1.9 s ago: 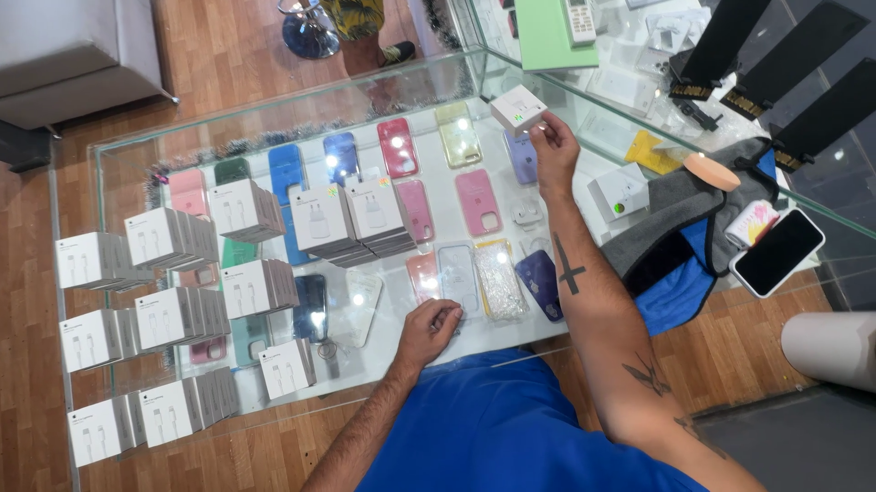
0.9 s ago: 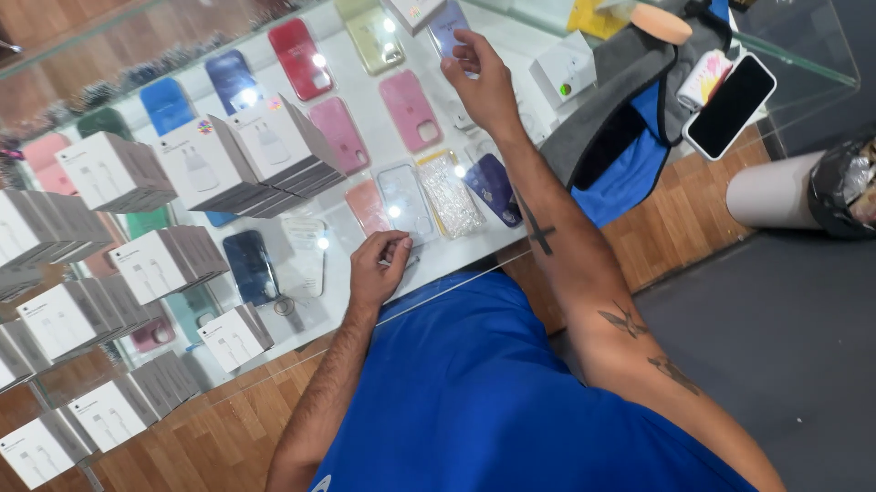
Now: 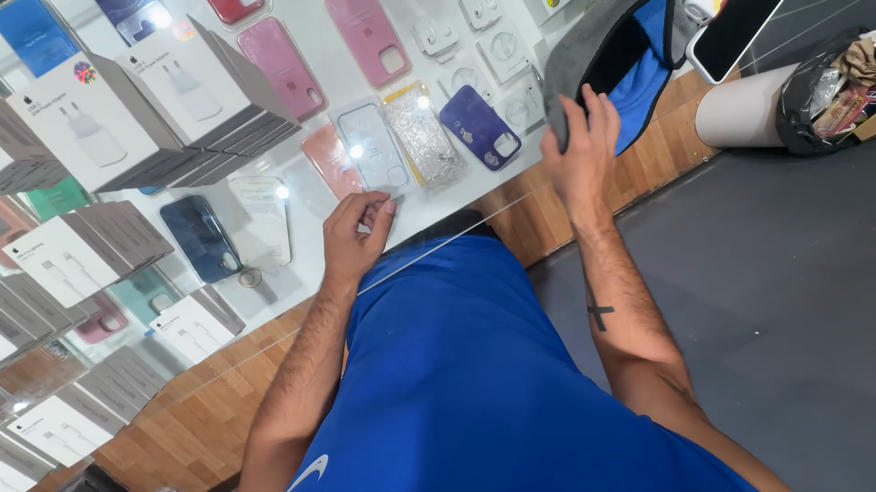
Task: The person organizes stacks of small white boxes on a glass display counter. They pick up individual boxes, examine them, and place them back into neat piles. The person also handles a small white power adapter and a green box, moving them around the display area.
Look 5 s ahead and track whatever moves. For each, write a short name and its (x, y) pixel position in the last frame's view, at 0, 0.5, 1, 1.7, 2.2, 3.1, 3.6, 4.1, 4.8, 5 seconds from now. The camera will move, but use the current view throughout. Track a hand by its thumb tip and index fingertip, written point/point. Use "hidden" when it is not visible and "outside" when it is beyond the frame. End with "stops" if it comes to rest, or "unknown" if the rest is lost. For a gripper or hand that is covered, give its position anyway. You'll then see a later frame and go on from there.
white box with coiled cable picture: hidden hidden hidden hidden hidden (777, 121) outside outside outside outside
right hand: (555, 128)/(567, 96) (603, 110)/(597, 91) (645, 175)/(630, 177) (538, 132)/(552, 114) (538, 135)/(552, 125) (755, 154)/(779, 140) outside outside outside outside

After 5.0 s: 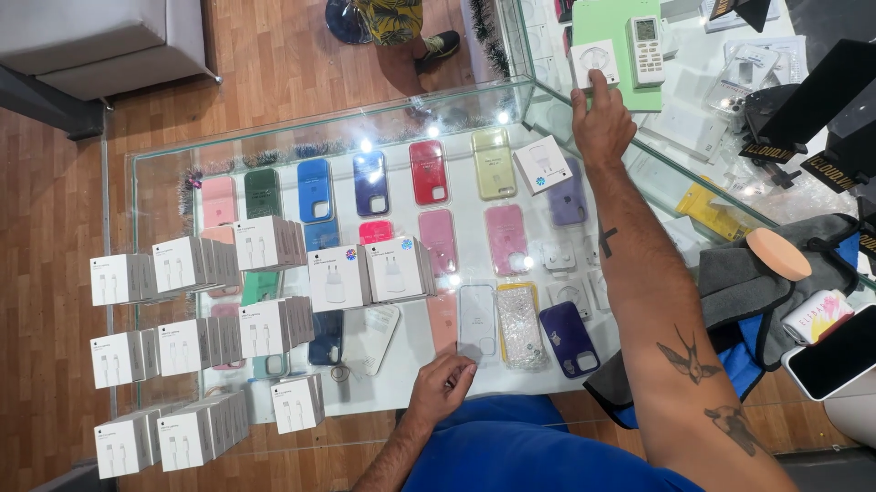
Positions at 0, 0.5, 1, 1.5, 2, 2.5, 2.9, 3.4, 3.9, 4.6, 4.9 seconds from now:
left hand: (472, 369)/(473, 364) (472, 371)/(473, 365) (472, 372)/(471, 368) (473, 369)/(474, 367) (474, 371)/(474, 368) (437, 402)/(439, 399) (397, 429)/(400, 424) (386, 447)/(390, 440) (385, 459)/(388, 450) stops
right hand: (578, 90)/(593, 74) (572, 85)/(603, 65) (577, 89)/(602, 67) (613, 107)/(659, 84) (486, 347)/(497, 322) (463, 370)/(465, 366) (451, 378)/(465, 358) (449, 375)/(460, 359) (451, 373)/(458, 363) stops

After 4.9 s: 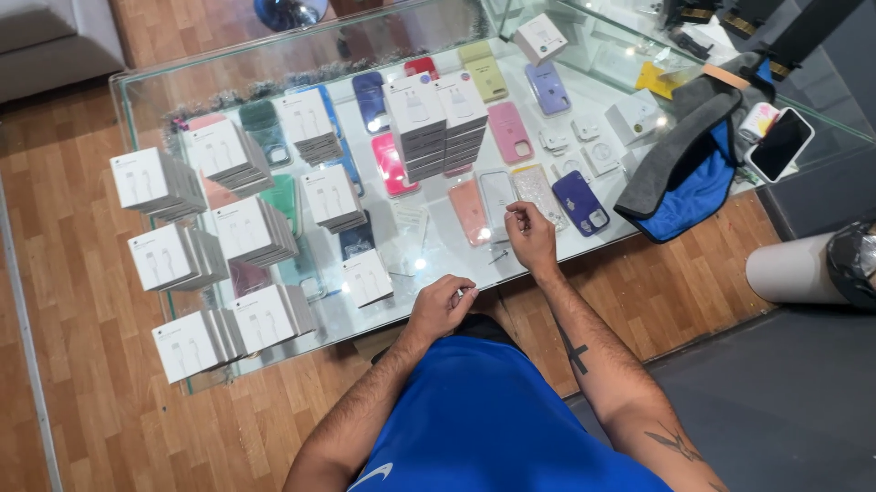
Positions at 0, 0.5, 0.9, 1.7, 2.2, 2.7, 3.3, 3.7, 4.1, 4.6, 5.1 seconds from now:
white cable box: (367, 277) (367, 277) (367, 277) (367, 277) (367, 277) (384, 263) (455, 249) (453, 264) (451, 269) (444, 291) (406, 278)
left hand: (473, 291)/(473, 287) (474, 290)/(473, 284) (474, 287)/(473, 284) (471, 272)/(470, 271) (405, 262)/(369, 255) (403, 270)/(361, 254) (479, 272)/(435, 235) (478, 283)/(427, 246) (473, 284)/(424, 254) (456, 306)/(416, 292) (398, 316)/(377, 294)
right hand: (510, 214)/(511, 210) (511, 213)/(510, 210) (512, 214)/(511, 210) (510, 214)/(509, 211) (508, 217)/(506, 214) (500, 214)/(499, 209) (459, 258)/(457, 229) (460, 272)/(453, 241) (458, 276)/(448, 246) (451, 298)/(434, 269) (410, 284)/(405, 253)

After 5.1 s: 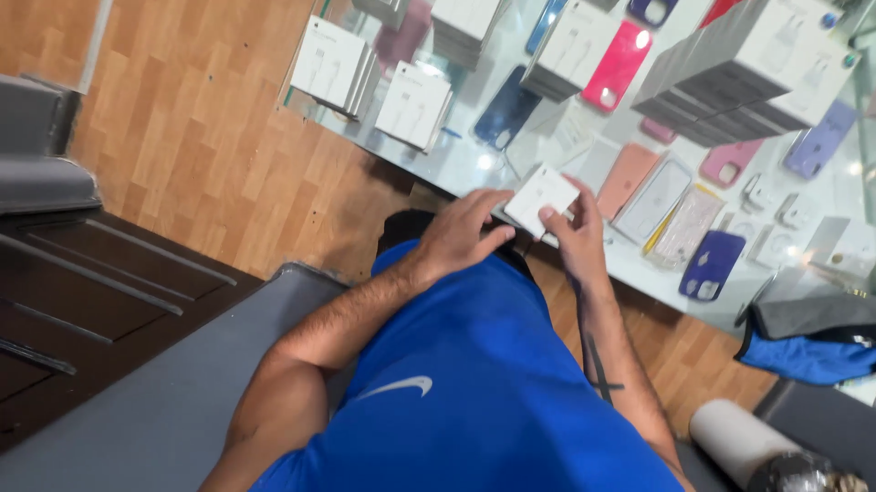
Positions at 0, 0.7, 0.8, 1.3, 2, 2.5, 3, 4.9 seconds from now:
white cable box: (542, 200) (518, 170) (519, 167) (514, 164) (514, 166) (512, 170) stops
left hand: (512, 226)/(512, 191) (427, 133)/(407, 90) (417, 131)/(396, 86) (342, 83)/(304, 37) (417, 44)/outside (494, 20)/outside outside unknown
right hand: (542, 209)/(560, 175) (518, 180)/(546, 155) (519, 179)/(546, 154) (514, 173)/(535, 145) (513, 175)/(537, 148) (512, 179)/(537, 151) (512, 180)/(537, 151) (511, 187)/(541, 159)

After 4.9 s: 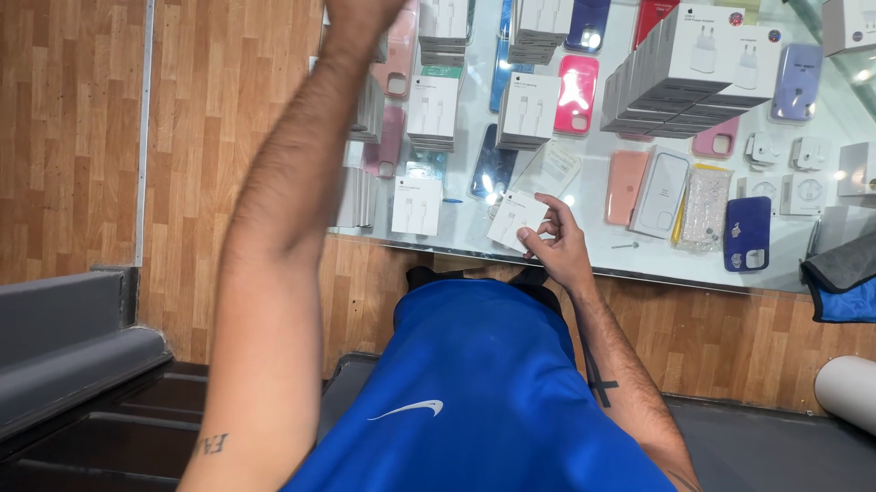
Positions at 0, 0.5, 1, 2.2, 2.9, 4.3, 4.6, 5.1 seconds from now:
white cable box: (519, 221) (519, 220) (520, 216) (521, 199) outside hidden hidden (454, 4)
white cable box: hidden hidden hidden (543, 221) (564, 221) (485, 152) (425, 94) (434, 105)
right hand: (522, 231)/(539, 198) (522, 231)/(540, 197) (524, 224)/(540, 192) (556, 218)/(560, 192) (581, 223)/(578, 198) (570, 206)/(576, 174) (569, 212)/(566, 197) (567, 212)/(562, 199)

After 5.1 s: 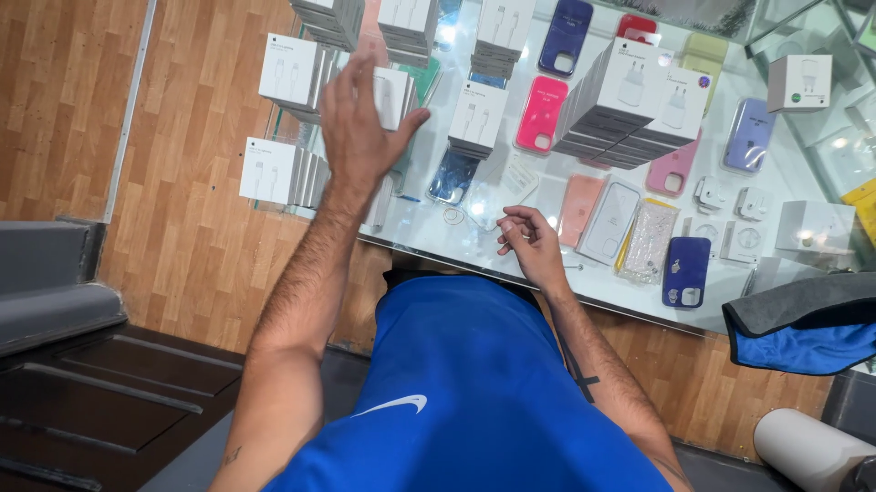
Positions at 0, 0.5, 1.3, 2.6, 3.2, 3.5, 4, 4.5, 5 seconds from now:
white cable box: (478, 113) (486, 110) outside outside outside outside outside outside hidden
white cable box: hidden hidden (477, 122) (478, 123) (353, 73) (361, 75) (381, 83) (375, 90) (375, 90)
left hand: (435, 111)/(377, 57) (501, 137)/(477, 81) (425, 9)/outside (498, 155)/(476, 91) (381, 105)/(338, 33) (385, 107)/(347, 32) (403, 116)/(366, 39) (448, 131)/(401, 57) (490, 142)/(470, 87)

